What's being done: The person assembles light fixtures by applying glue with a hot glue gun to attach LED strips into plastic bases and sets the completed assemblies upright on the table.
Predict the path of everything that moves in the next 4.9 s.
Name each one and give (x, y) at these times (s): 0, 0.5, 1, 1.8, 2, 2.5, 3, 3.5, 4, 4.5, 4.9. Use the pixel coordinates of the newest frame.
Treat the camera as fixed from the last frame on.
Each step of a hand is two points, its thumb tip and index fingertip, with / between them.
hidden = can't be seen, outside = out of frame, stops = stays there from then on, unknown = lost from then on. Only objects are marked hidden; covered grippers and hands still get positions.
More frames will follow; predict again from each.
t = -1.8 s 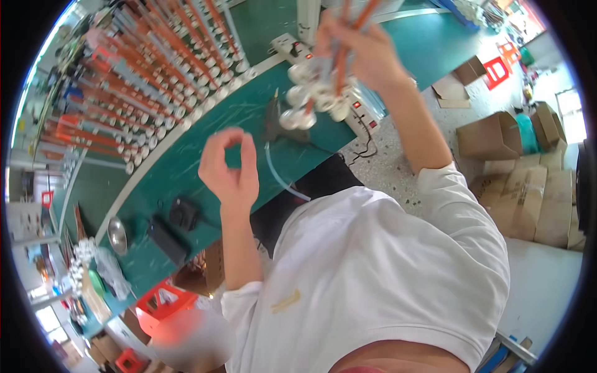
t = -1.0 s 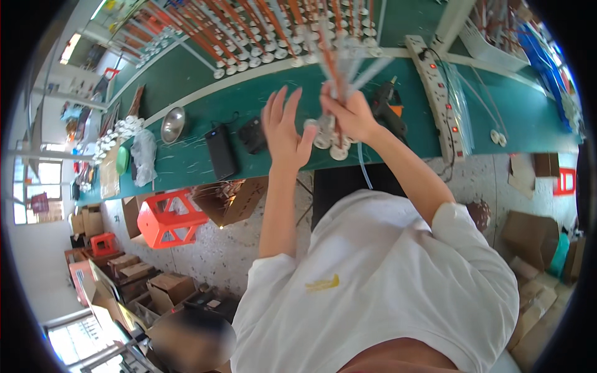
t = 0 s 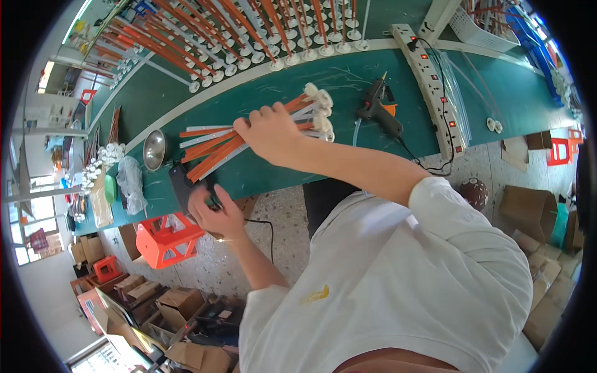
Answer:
bundle of LED strips with white bases: (257, 133) (221, 130) (294, 97) (255, 111) (259, 108) (264, 102) (273, 101) (264, 105) (262, 107) (250, 105) (233, 122)
pair of orange-backed LED strips: hidden hidden hidden hidden (256, 120) (268, 114) (320, 84) (465, 68) (481, 73) (477, 73) (483, 82)
small black box with cable: (209, 194) (198, 179) stops
left hand: (222, 184)/(204, 185) (265, 160)/(235, 132) (310, 140)/(285, 95) (292, 119)/(286, 117) (302, 128)/(292, 111) (309, 129)/(304, 114) (310, 123)/(308, 114) (303, 124)/(300, 121) (295, 124)/(295, 121) (291, 118)/(292, 119) (269, 122)/(274, 122)
right hand: (258, 138)/(249, 125) (237, 144)/(239, 135) (282, 98)/(277, 110) (305, 139)/(305, 126) (309, 134)/(306, 127) (320, 121)/(316, 114) (381, 83)/(373, 79) (512, 104)/(509, 96) (504, 99)/(502, 94) (480, 96)/(483, 92) (381, 124)/(393, 101)

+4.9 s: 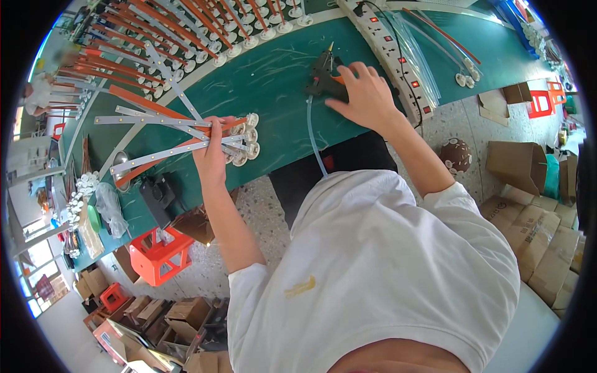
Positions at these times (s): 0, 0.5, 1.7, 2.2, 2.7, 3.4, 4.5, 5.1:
bundle of LED strips with white bases: (182, 129) (183, 136) (179, 162) (184, 156) (185, 148) (193, 118) (274, 76) (289, 69)
hot glue gun: (325, 77) (325, 77) (325, 77) (325, 77) (325, 77) (325, 77) (399, 87) (365, 83)
LED strip with white base: hidden hidden (310, 53) (289, 69) (290, 62) hidden hidden hidden
left hand: (217, 119)/(223, 119) (220, 125)/(228, 123) (198, 143)/(198, 143) (197, 140)/(200, 138) (197, 135)/(202, 133) (230, 109)/(226, 112) (265, 83)/(261, 77) (280, 79)/(277, 57)
right hand: (336, 98)/(344, 71) (259, 134)/(258, 109) (283, 92)/(282, 87) (276, 108)/(272, 106) (276, 108)/(272, 106) (251, 138)/(254, 129) (404, 117)/(380, 87) (366, 112)/(364, 101)

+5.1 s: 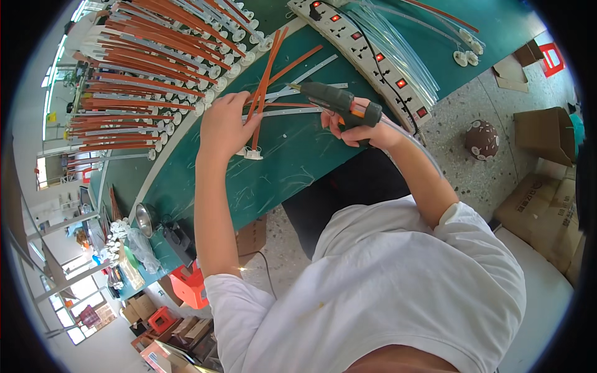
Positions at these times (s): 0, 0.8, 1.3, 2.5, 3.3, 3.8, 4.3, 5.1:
bundle of LED strips with white bases: (272, 98) (266, 117) stops
hot glue gun: (338, 103) (340, 133) (285, 218) hidden (284, 217) (281, 215) (284, 219) (278, 218)
LED strip with white base: hidden (172, 146) (193, 245) (191, 244) (188, 245) (184, 242) (177, 238) (180, 242)
left hand: (257, 117)/(249, 95) (218, 153)/(215, 149) (236, 212)/(229, 208) (241, 207)/(237, 206) (242, 206)/(238, 204) (241, 209)/(237, 203) (236, 205)/(229, 205) (239, 202)/(234, 204)
right hand: (346, 138)/(341, 125) (335, 164)/(336, 158) (299, 229)/(302, 221) unknown

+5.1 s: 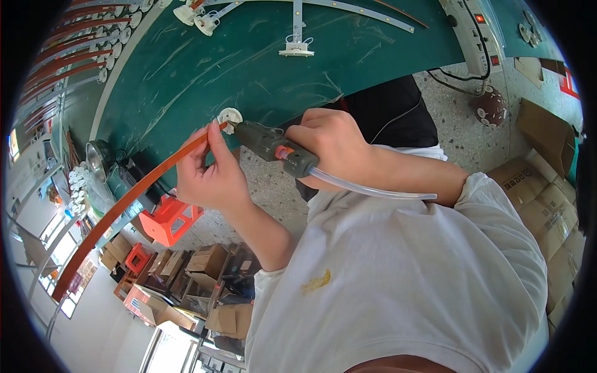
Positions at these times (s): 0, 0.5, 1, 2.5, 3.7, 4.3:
hot glue gun: (273, 147) (273, 148) (273, 150) (317, 131) (291, 143) (302, 148)
LED strip with white base: (129, 198) (125, 197) hidden (182, 230) (178, 211) (129, 196)
right hand: (299, 164)/(300, 146) (301, 166)/(300, 148) (301, 166)/(302, 150) (334, 156)/(345, 141) (311, 158)/(319, 148) (326, 163)/(322, 140)

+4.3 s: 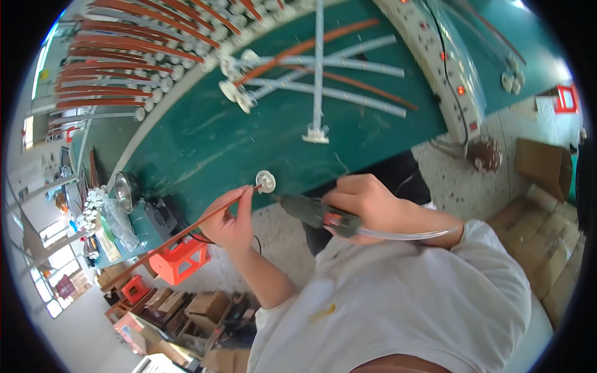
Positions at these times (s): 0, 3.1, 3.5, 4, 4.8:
hot glue gun: (317, 213) (374, 123) (373, 124) (372, 131) (399, 111)
LED strip with white base: (319, 65) (319, 65) (319, 65) (319, 65) (320, 47)
right hand: (335, 225)/(333, 207) (367, 142)/(368, 132) (372, 151)/(378, 143) (380, 161)/(370, 141) (405, 143)/(382, 111)

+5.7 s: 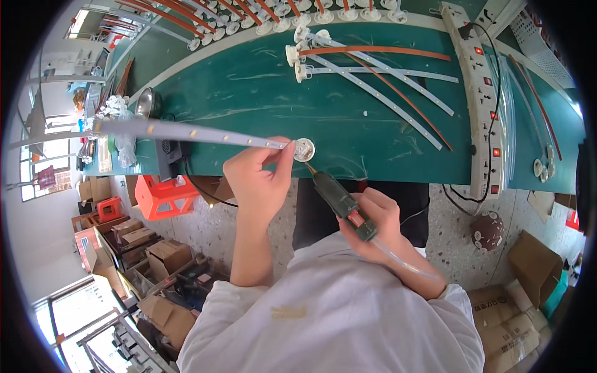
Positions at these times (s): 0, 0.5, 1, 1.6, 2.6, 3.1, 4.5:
hot glue gun: (340, 202) (336, 194) (330, 196) (329, 198) (333, 194) (334, 192) (318, 191)
LED strip with white base: (205, 135) (190, 153) (187, 166) (185, 164) (182, 159) (188, 151) (182, 130)
right hand: (348, 215)/(351, 208) (341, 210)/(345, 199) (338, 212)/(343, 201) (335, 211)/(349, 209) (341, 209)/(355, 209) (338, 207)/(344, 201) (330, 205)/(334, 195)

